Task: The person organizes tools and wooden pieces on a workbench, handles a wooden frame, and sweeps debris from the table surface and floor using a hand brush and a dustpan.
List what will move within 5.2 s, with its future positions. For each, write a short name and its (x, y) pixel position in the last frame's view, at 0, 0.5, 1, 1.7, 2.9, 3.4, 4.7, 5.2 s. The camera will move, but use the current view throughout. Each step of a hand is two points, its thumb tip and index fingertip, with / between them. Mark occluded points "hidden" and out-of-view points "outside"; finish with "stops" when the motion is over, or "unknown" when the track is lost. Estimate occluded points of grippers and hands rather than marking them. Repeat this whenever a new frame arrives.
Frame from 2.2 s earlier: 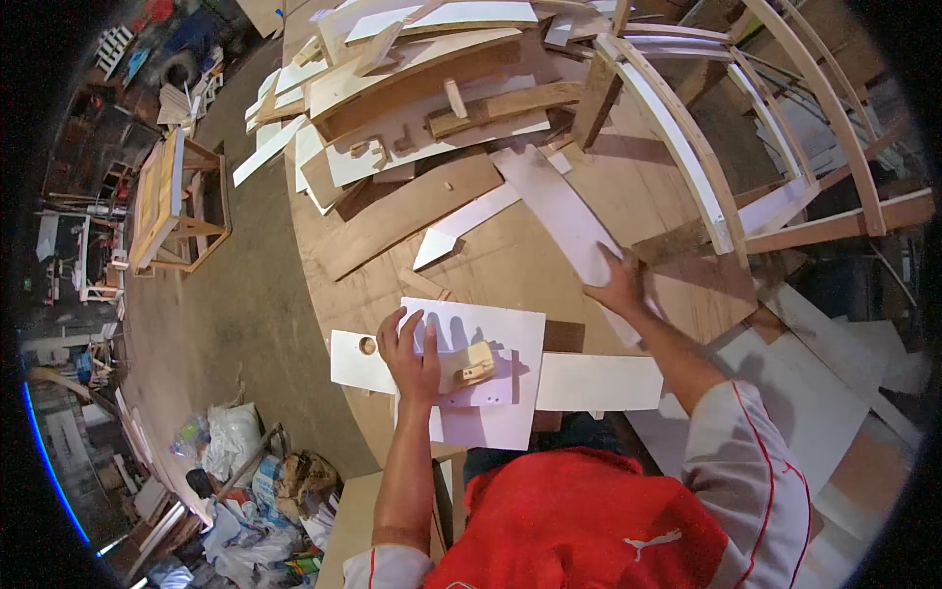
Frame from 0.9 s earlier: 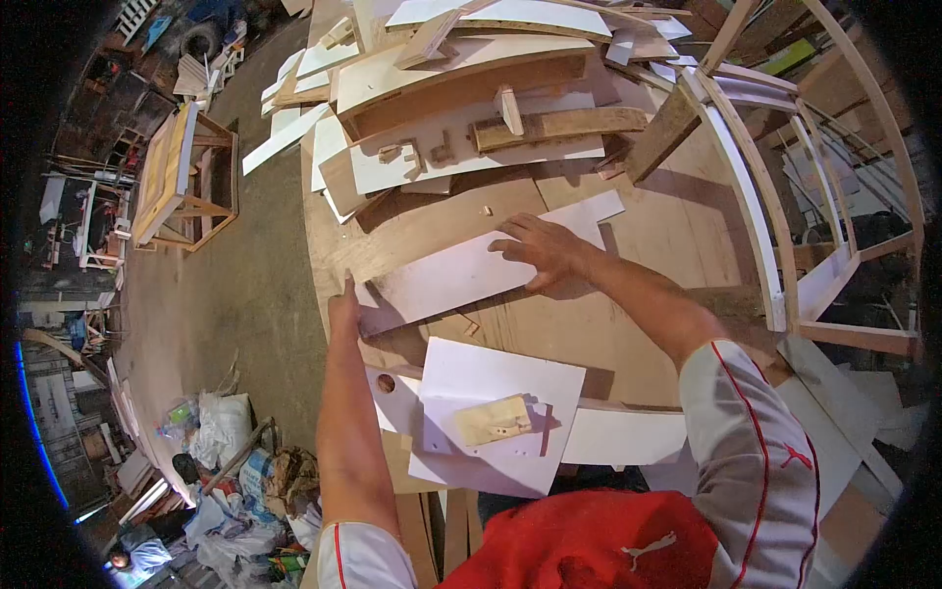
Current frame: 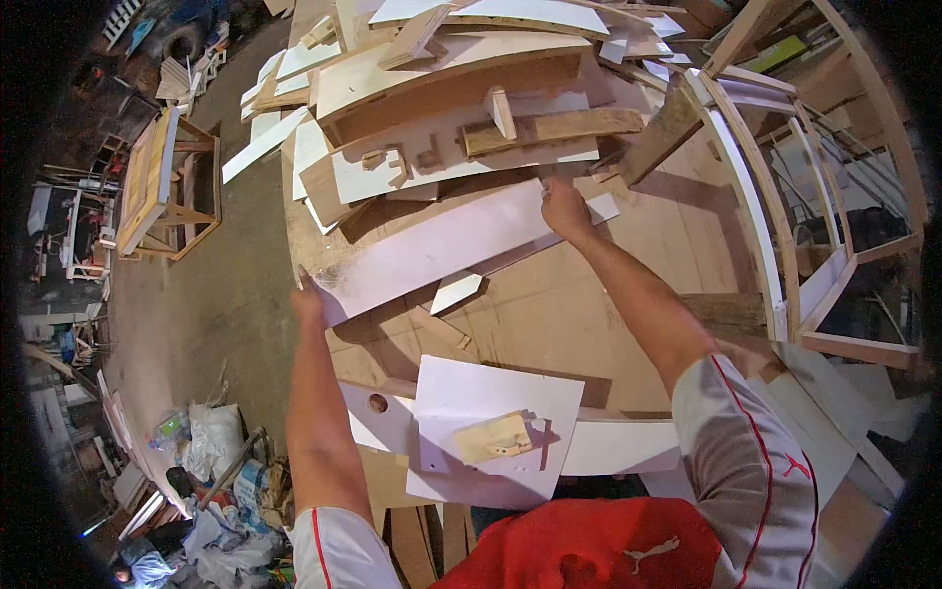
wide pale laminated board: (434, 246) (427, 239) (456, 223) (438, 239) stops
narrow white strip: (533, 246) (533, 246) (533, 246) (535, 241) (508, 197) stops
small pointed white offcut: (456, 292) (456, 292) (456, 292) (460, 282) (392, 242) stops
short flat wooden block: (440, 327) (440, 327) (440, 327) (440, 327) (459, 321) (612, 341) (498, 214) (498, 214)
left hand: (303, 266)/(312, 292) (326, 284)/(312, 307) (332, 248)/(336, 255) (461, 300)/(454, 261) (350, 319)/(341, 315) (337, 388)/(343, 383) (373, 423)/(382, 412) (375, 422)/(380, 408)
right hand: (547, 192)/(547, 183) (531, 201)/(535, 196) (561, 224)/(561, 219) (537, 259)/(536, 224) (485, 325)/(483, 309) (626, 352)/(630, 331) (547, 444)/(565, 411) (599, 477)/(615, 472)

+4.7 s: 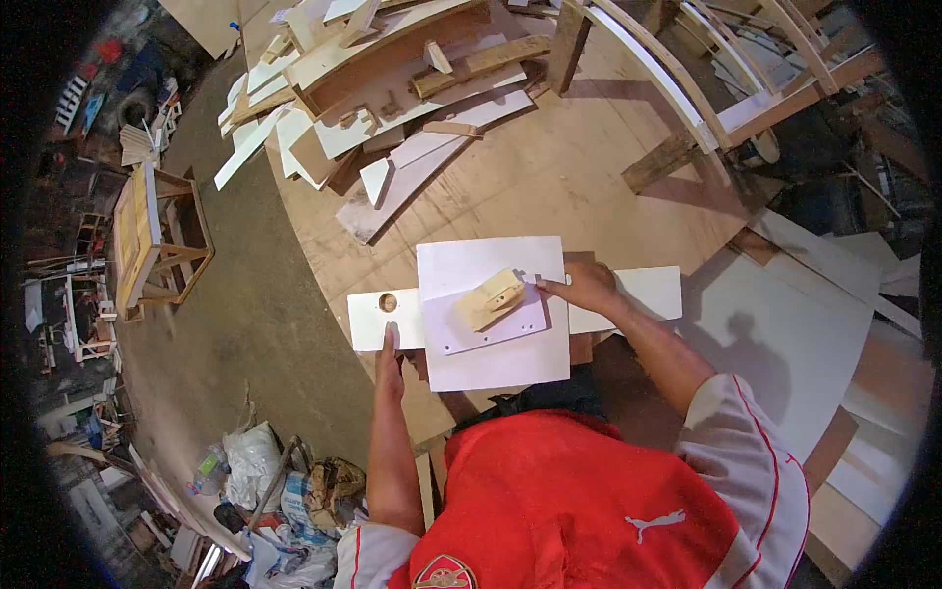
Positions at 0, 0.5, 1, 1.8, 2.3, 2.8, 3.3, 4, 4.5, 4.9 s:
white panel jig with wooden block: (493, 311) (492, 310) (491, 303) (443, 183) (432, 171) stops
small metal bit: hidden hidden hidden hidden (413, 347) (407, 351) (409, 336) (593, 268) (673, 235) (735, 191)
left hand: (387, 328)/(396, 328) (389, 328)/(393, 325) (386, 330)/(399, 328) (355, 238)/(366, 239) (349, 250)/(358, 262) (414, 350)/(405, 347) (409, 331)/(415, 333) (577, 257)/(580, 264) (669, 232)/(658, 239) (724, 194)/(714, 197)
right hand: (541, 290)/(551, 265) (612, 344)/(627, 337) (617, 312)/(624, 309) (565, 159)/(571, 154) (557, 166)/(572, 158) (475, 300)/(473, 288) (431, 301)/(429, 293) (603, 263)/(600, 252) (707, 223)/(702, 212) (729, 198)/(724, 185)

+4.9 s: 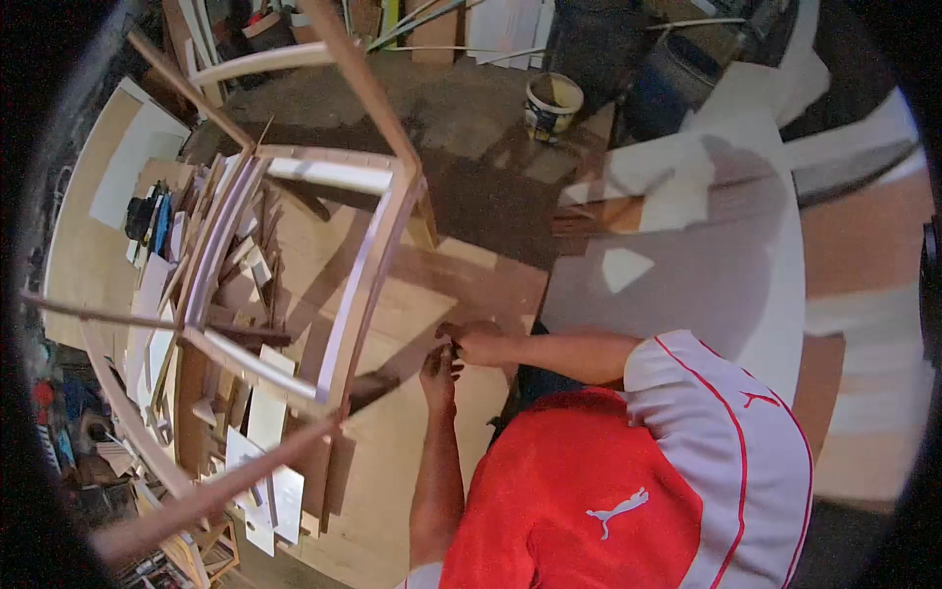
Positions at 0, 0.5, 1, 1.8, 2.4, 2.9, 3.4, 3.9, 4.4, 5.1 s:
small metal bit: (450, 345) (457, 260) (456, 190) (437, 73) (357, 54) (289, 68) (211, 115) hidden hidden hidden
left hand: (448, 348)/(449, 348) (454, 260)/(462, 264) (453, 204)/(458, 208) (433, 78)/(442, 83) (355, 67)/(364, 71) (289, 80)/(295, 81) (211, 127)/(218, 132) (187, 131)/(186, 138) (242, 158)/(245, 164) (253, 203)/(255, 208)
right hand: (455, 351)/(442, 337) (464, 270)/(460, 263) (462, 197)/(453, 195) (440, 85)/(437, 87) (359, 55)/(359, 57) (291, 71)/(289, 74) (215, 120)/(213, 125) (202, 137)/(202, 143) (238, 145)/(237, 150) (240, 195)/(239, 197)

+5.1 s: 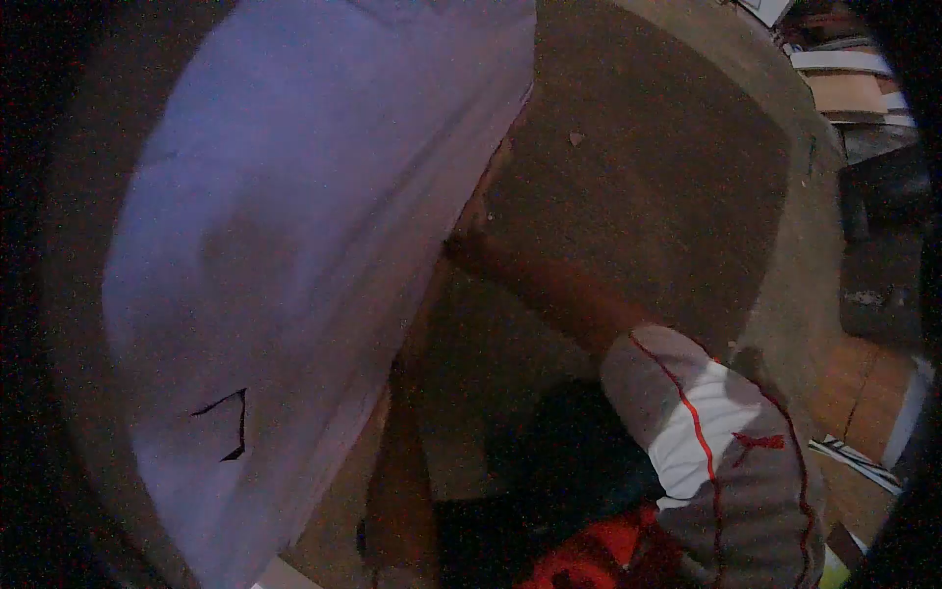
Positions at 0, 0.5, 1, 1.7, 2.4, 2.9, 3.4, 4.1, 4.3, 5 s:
long thin wooden stick: (428, 299) (491, 329) (479, 314) outside hidden hidden hidden hidden hidden hidden
left hand: (423, 339)/(411, 340) (471, 340)/(457, 339) (470, 348)/(456, 345) unknown
right hand: (502, 248)/(497, 239) (535, 256)/(531, 246) (542, 274)/(539, 265) unknown

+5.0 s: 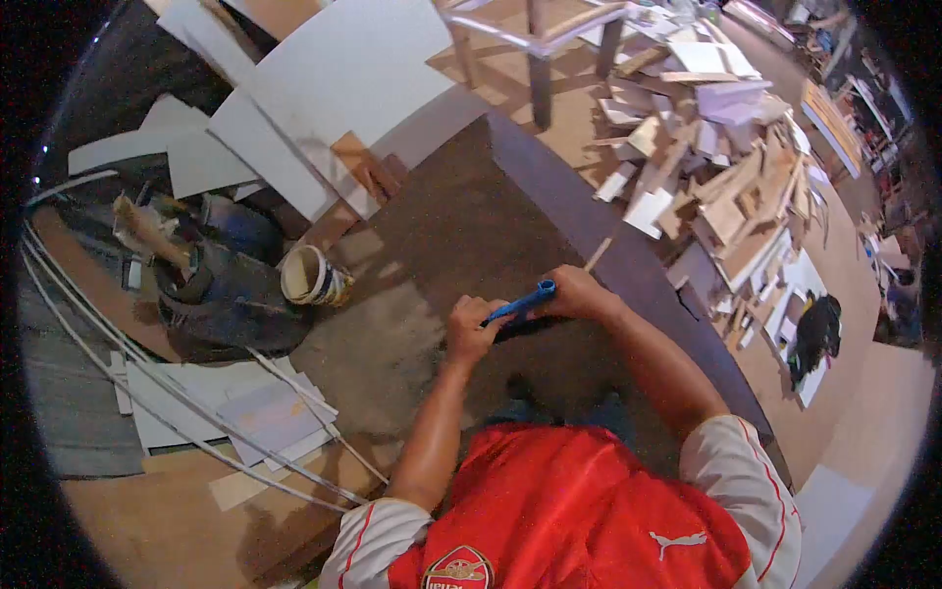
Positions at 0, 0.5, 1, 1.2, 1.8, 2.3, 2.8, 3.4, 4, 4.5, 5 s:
small metal bit: hidden hidden (359, 175) (347, 150) (370, 55) (401, 30) (472, 14) (504, 16) outside outside outside
blue broom head with black bristles: (521, 306) (452, 213) (394, 146) (386, 120) (430, 42) (484, 14) (506, 25) (538, 19) (567, 8) (601, 5) (601, 2)
left hand: (508, 317)/(503, 306) (413, 225)/(401, 217) (362, 172)/(361, 175) (351, 145)/(351, 149) (376, 50)/(376, 57) (405, 28)/(405, 34) (474, 14)/(475, 19) (507, 15)/(505, 21) outside/(553, 1) outside outside/(582, 1)
right hand: (537, 316)/(548, 299) (456, 204)/(473, 200) (391, 130)/(407, 130) (382, 105)/(396, 107) (425, 26)/(430, 33) (466, 6)/(473, 7) (486, 12)/(498, 14) (519, 4)/(530, 7) outside outside outside

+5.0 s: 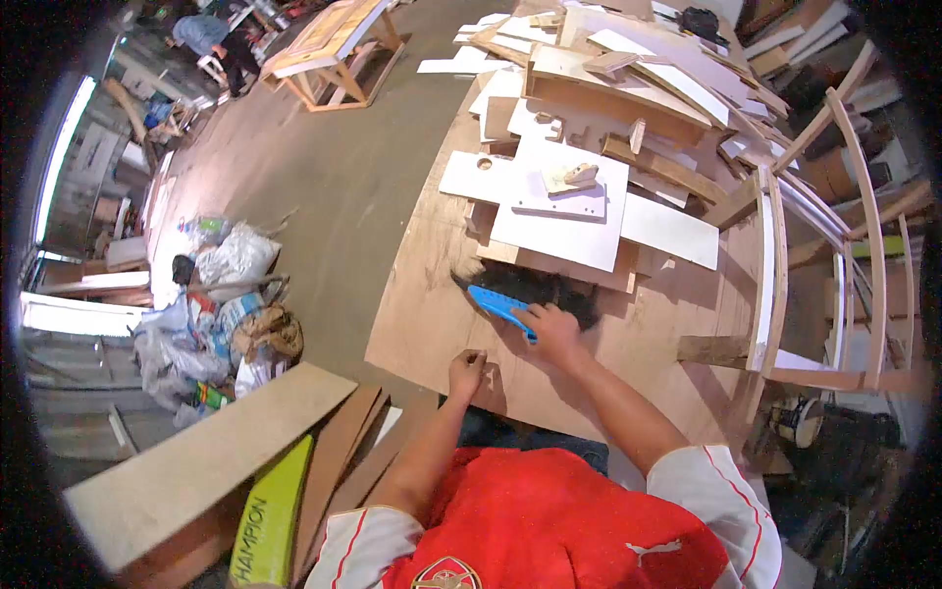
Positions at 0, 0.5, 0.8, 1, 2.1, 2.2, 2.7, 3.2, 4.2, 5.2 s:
small metal bit: (474, 358) (414, 304) (419, 313) (414, 309) (358, 228) (369, 234) (405, 257) (389, 248) (373, 68) hidden
blue broom head with black bristles: (509, 303) (492, 320) (458, 315) (487, 333) (427, 164) (416, 187) (477, 361) (450, 299) (369, 44) outside
left hand: (484, 354)/(483, 356) (419, 304)/(419, 300) (422, 318)/(422, 311) (420, 315)/(419, 308) (363, 232)/(365, 233) (374, 236)/(376, 237) (408, 264)/(413, 262) (394, 254)/(396, 253) (378, 66)/(380, 70) outside
right hand: (531, 337)/(517, 314) (492, 358)/(495, 333) (456, 355)/(464, 332) (474, 367)/(487, 347) (415, 181)/(427, 179) (403, 208)/(416, 205) (461, 385)/(478, 393) (429, 320)/(442, 315) (360, 59)/(367, 49) outside

